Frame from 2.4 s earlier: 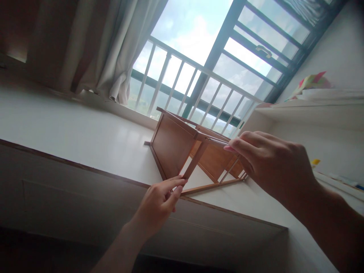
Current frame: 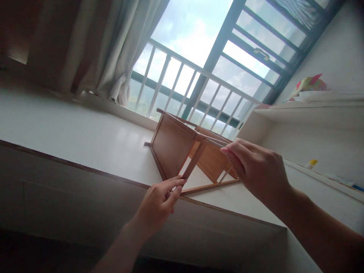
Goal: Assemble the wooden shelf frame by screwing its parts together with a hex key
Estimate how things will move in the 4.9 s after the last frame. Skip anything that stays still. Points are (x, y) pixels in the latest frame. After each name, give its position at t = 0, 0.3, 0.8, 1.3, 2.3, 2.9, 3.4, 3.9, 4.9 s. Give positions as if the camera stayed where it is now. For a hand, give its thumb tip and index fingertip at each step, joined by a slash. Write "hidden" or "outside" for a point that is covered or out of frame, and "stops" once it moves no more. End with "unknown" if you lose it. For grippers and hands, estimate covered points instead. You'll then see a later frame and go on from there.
right hand: (224, 151)/(228, 156) (225, 151)/(229, 154) (219, 141)/(221, 160) (226, 144)/(232, 162) (225, 148)/(230, 151) (223, 147)/(228, 156) (218, 140)/(221, 157) (224, 150)/(228, 158) (223, 148)/(226, 154)

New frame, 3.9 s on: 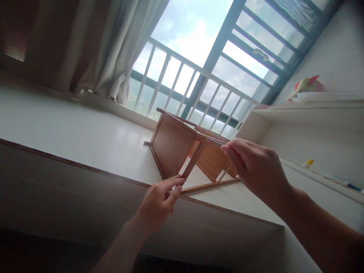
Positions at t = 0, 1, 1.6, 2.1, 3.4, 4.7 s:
right hand: (224, 149)/(228, 157) (223, 148)/(226, 153) (219, 141)/(220, 162) (221, 150)/(226, 156) (217, 142)/(218, 160) (213, 140)/(213, 154)

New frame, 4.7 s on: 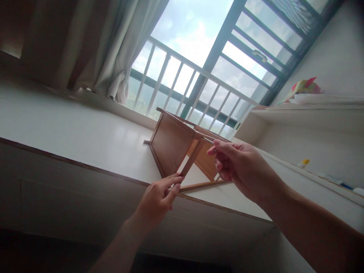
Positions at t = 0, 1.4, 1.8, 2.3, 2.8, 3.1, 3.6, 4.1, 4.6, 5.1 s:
right hand: (212, 140)/(211, 153) (222, 145)/(223, 147) (213, 145)/(220, 159) (213, 141)/(212, 160) (214, 147)/(220, 157) (216, 149)/(220, 153) (211, 142)/(215, 161) (213, 141)/(216, 162) (212, 146)/(220, 158) (217, 145)/(221, 148)

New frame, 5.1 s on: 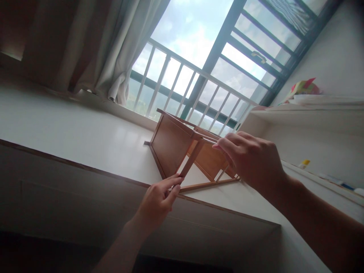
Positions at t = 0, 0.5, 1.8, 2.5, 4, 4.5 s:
right hand: (217, 146)/(222, 149) (212, 134)/(209, 154) (213, 145)/(219, 152) (217, 145)/(221, 163) (210, 142)/(213, 163) (213, 142)/(216, 164)

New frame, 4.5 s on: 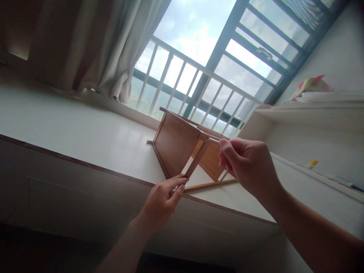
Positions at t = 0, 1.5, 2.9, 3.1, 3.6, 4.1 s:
right hand: (219, 141)/(222, 163) (222, 147)/(229, 150) (216, 142)/(217, 161) (214, 143)/(217, 164) (215, 144)/(217, 166) (216, 147)/(217, 165)

